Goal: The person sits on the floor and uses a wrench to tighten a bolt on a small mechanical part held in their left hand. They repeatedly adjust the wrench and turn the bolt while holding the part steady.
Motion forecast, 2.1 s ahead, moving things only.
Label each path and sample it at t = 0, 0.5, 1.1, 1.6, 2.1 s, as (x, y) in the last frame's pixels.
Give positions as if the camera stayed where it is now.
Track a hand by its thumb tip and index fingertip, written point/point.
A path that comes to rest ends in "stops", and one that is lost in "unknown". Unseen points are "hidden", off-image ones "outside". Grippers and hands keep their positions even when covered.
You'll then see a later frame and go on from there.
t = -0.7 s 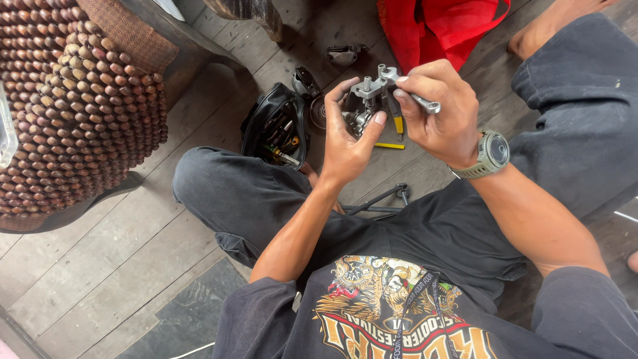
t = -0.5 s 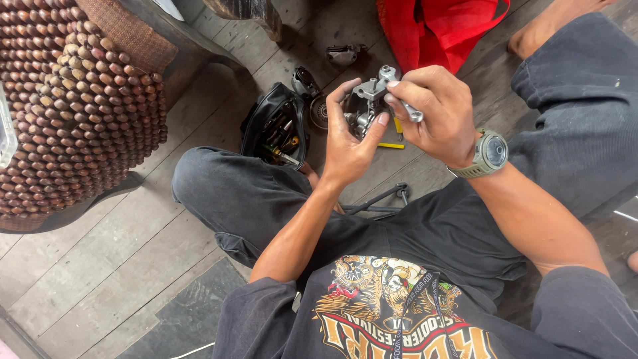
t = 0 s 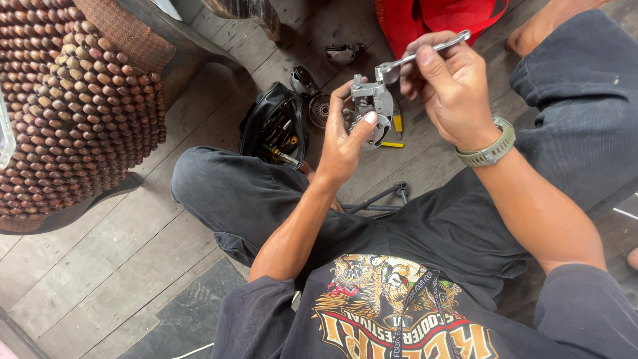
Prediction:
silver wrench: (423, 53) (428, 53) (414, 61) (444, 39) (428, 64)
right hand: (421, 49)/(413, 49) (414, 56)/(399, 60) (400, 70)/(388, 74) (430, 41)/(428, 56) (432, 65)/(419, 59)

